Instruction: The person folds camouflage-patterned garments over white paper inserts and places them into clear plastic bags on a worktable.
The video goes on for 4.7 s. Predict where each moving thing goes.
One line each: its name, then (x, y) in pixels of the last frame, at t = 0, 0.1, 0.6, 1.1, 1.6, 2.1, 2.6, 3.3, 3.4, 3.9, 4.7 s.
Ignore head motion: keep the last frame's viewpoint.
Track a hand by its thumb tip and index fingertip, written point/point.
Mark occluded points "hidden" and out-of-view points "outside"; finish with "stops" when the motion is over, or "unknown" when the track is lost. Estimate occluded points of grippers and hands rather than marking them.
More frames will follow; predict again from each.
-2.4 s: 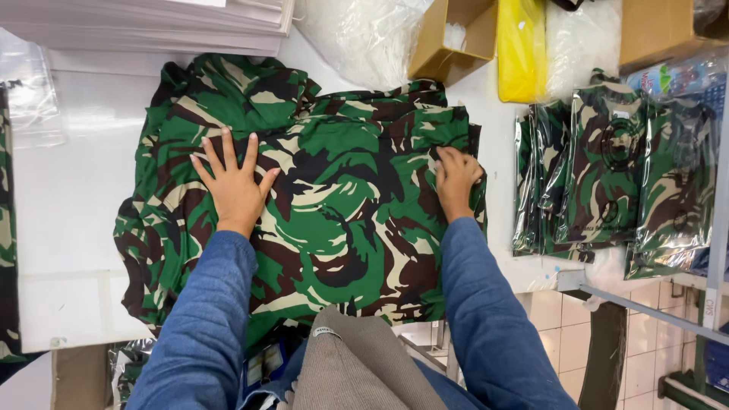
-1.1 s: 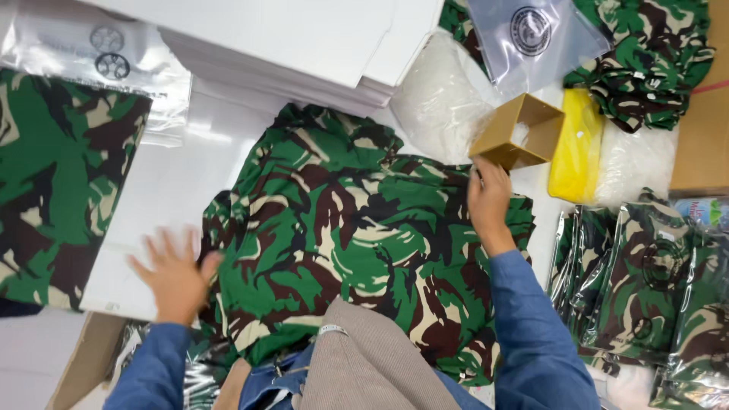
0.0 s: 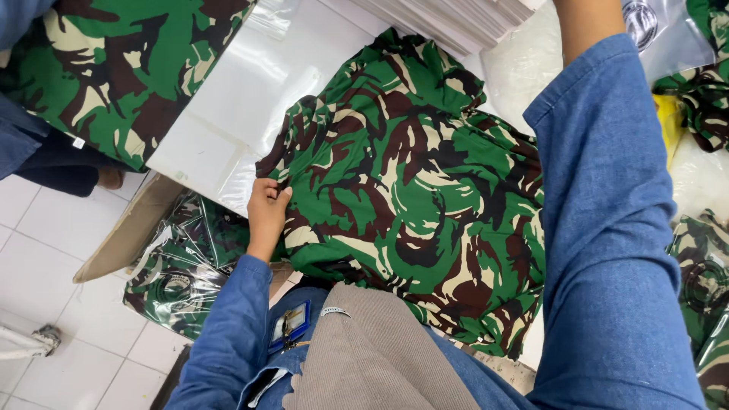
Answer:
camouflage T-shirt: (410, 211) (414, 210) (372, 294) (372, 294) (396, 245) (376, 263) (386, 243) (381, 236) (379, 240) (396, 243) (417, 264)
white paper insert: hidden hidden (466, 130) (480, 234) (387, 180) (388, 183) (383, 183) (381, 180) (377, 182) (380, 183) (378, 161)
left hand: (290, 195)/(277, 189) (296, 195)/(282, 179) (456, 241)/(456, 219) (349, 152)/(356, 129) (281, 227)/(271, 217) (279, 229)/(271, 225) (285, 219)/(280, 215) (283, 216)/(285, 219) (282, 216)/(284, 220) (310, 264)/(309, 266) (344, 198)/(350, 176)
right hand: (406, 25)/(421, 14) (399, 46)/(413, 33) (438, 299)/(442, 277) (534, 267)/(541, 260) (449, 222)/(452, 220) (447, 228)/(451, 228) (442, 231)/(455, 233) (436, 232)/(467, 225) (409, 230)/(436, 211) (314, 227)/(337, 175) (352, 202)/(355, 171)

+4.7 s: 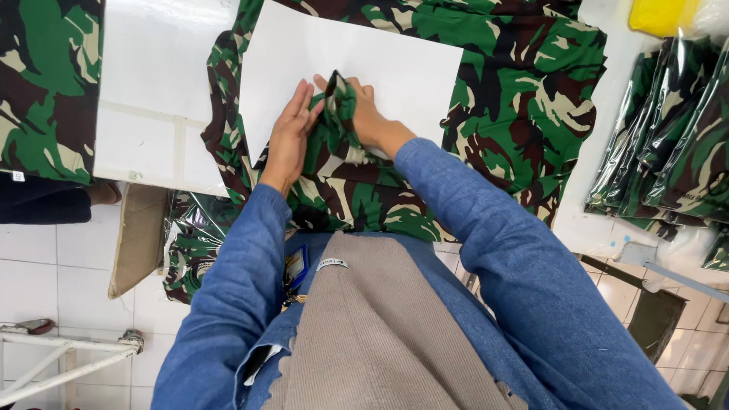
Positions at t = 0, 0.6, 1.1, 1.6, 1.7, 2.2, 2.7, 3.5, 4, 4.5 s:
camouflage T-shirt: (393, 159) (389, 146) (387, 148) (394, 139) (394, 137) (393, 146) (379, 120) (383, 99) (383, 95) (391, 90)
left hand: (306, 117)/(304, 89) (310, 101)/(303, 94) (319, 90)/(308, 90) (312, 94)/(305, 91) (310, 91)/(300, 88) (322, 91)/(305, 91) (324, 105)/(304, 38) (303, 119)/(288, 109) (291, 104)/(286, 110) (296, 106)/(276, 97)
right hand: (321, 119)/(311, 82) (339, 94)/(334, 88) (541, 181)/(536, 173) (584, 157)/(576, 169) (583, 155)/(579, 166) (359, 119)/(343, 77) outside (313, 123)/(321, 103) (313, 114)/(311, 111) (345, 85)/(334, 78)

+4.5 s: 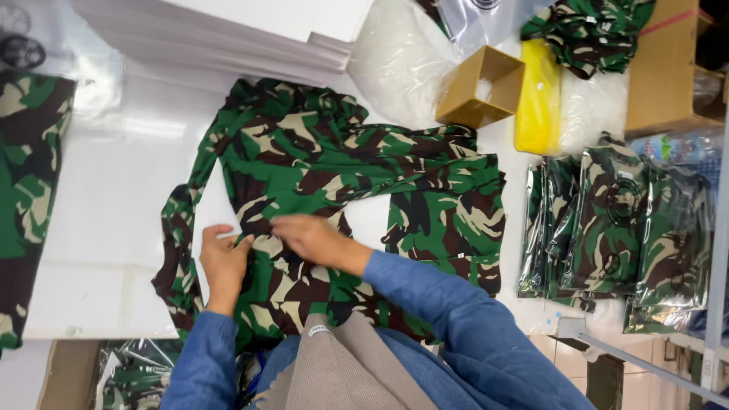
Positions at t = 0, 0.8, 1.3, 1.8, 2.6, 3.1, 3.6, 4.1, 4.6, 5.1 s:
camouflage T-shirt: (336, 222) (327, 220) (311, 208) (336, 241) (351, 248) (343, 233) (361, 236) (366, 229) (362, 243) (363, 234)
small clear plastic clip: hidden hidden hidden (249, 228) (248, 235) (253, 234) (256, 242) stops
left hand: (250, 247)/(230, 241) (248, 240)/(233, 238) (243, 250)/(227, 242) (249, 246)/(227, 239) (249, 248)/(229, 242) (252, 243)/(230, 238) (352, 220)/(356, 192) (379, 279)/(379, 228) (397, 277)/(398, 229) (394, 277)/(398, 232)
right hand: (293, 233)/(284, 230) (491, 86)/(487, 77) (232, 245)/(233, 248) (251, 235)/(252, 234) (254, 236)/(252, 241) (274, 252)/(260, 230) (495, 184)/(493, 184) (494, 231)/(502, 219) (512, 235)/(514, 237) (506, 237)/(510, 245)

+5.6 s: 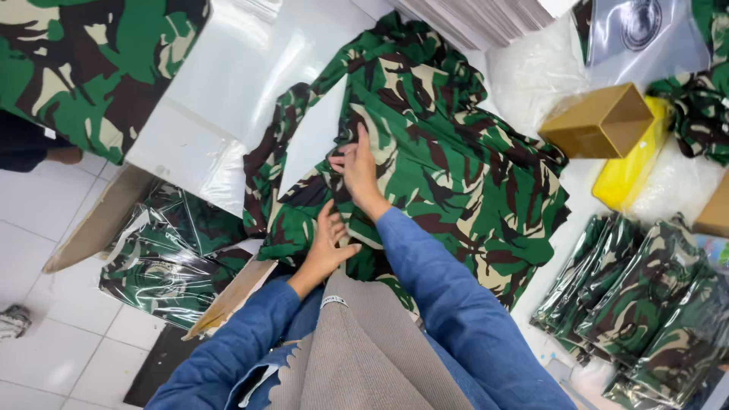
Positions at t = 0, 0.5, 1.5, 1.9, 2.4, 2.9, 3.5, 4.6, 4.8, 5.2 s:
camouflage T-shirt: (404, 199) (382, 190) (410, 217) (419, 197) (415, 202) (414, 203) (412, 206) (403, 202) stops
white paper insert: (316, 134) (316, 137) (440, 135) (457, 131) (444, 136) (435, 131) (444, 133) stops
left hand: (361, 254)/(334, 209) (322, 212)/(323, 200) (399, 139)/(396, 131) (448, 244)/(461, 218) (439, 199)/(452, 175) (445, 173)/(444, 171) (449, 168)/(445, 169) (397, 145)/(398, 143) stops
right hand: (355, 157)/(369, 134) (387, 138)/(389, 125) (460, 176)/(471, 174) (496, 157)/(500, 155) (549, 135)/(550, 137) (457, 160)/(460, 166) (453, 172)/(454, 160) (416, 135)/(414, 133) (409, 136)/(408, 135) (404, 142)/(402, 135)

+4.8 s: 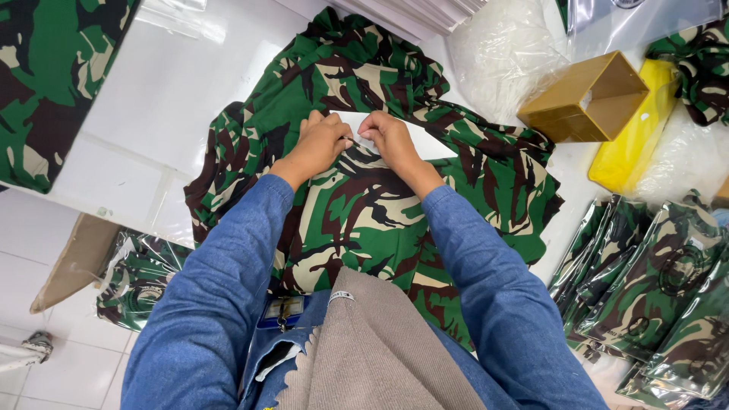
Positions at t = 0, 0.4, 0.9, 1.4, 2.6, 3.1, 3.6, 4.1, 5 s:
camouflage T-shirt: (364, 211) (366, 209) (365, 205) (392, 212) (437, 220) (477, 250) (430, 264) (460, 284) (444, 234)
white paper insert: (399, 134) (397, 132) (389, 131) (403, 122) (402, 183) (457, 194) (355, 246) (396, 276) (359, 236)
clear plastic bag with logo: hidden hidden hidden hidden outside (300, 168) (306, 161) (309, 145) (293, 134)
small clear plastic clip: hidden hidden (405, 166) (416, 154) (433, 185) (411, 207) (383, 235) (430, 273) (384, 211)
small clear plastic clip: (362, 140) (353, 143) (348, 147) (370, 148) (396, 221) (384, 250) (368, 285) hidden hidden
left hand: (352, 149)/(352, 146) (353, 147)/(351, 147) (349, 144)/(347, 144) (344, 204)/(334, 190) outside (369, 172)/(374, 158) (354, 203)/(354, 165) (362, 224)/(368, 195) (306, 233)/(285, 206)
right hand: (362, 137)/(361, 136) (355, 145)/(352, 137) (358, 150)/(351, 144) (444, 209)/(448, 200) (476, 188)/(482, 189) (533, 225)/(531, 214) (435, 225)/(433, 211) (470, 242)/(463, 232) (401, 288)/(380, 248)

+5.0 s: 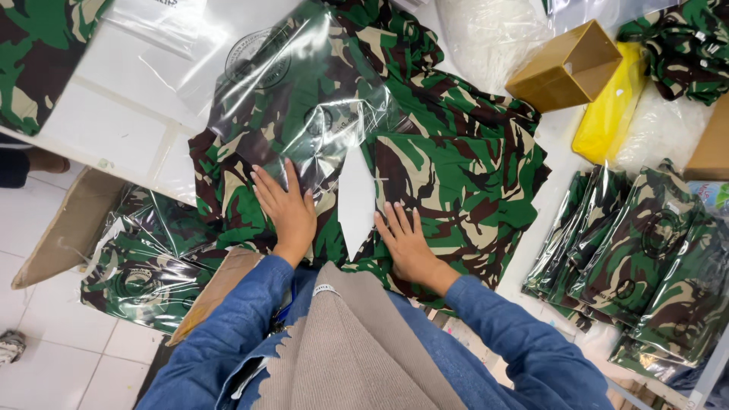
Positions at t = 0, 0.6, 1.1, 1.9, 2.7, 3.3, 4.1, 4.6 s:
camouflage T-shirt: (439, 199) (422, 167) (390, 182) (341, 187) (364, 180) (369, 172) (373, 168) (370, 174)
white paper insert: (357, 203) (336, 139) (339, 143) (332, 91) (381, 100) (392, 77) hidden hidden
clear plastic bag with logo: (296, 97) (288, 90) (287, 99) (329, 69) (366, 160) (371, 151) (373, 168) (370, 174)
left hand: (306, 197)/(287, 167) (316, 180)/(305, 152) (329, 205)/(296, 201) (270, 125)/(268, 122) (298, 246)/(299, 233) (302, 230)/(287, 182) (286, 237)/(289, 230) (297, 238)/(297, 221)
right hand: (398, 255)/(378, 213) (369, 210)/(358, 189) (387, 118)/(390, 105) (399, 133)/(395, 140) (420, 259)/(420, 261) (396, 244)/(400, 231) (323, 242)/(320, 235) (281, 248)/(293, 245)

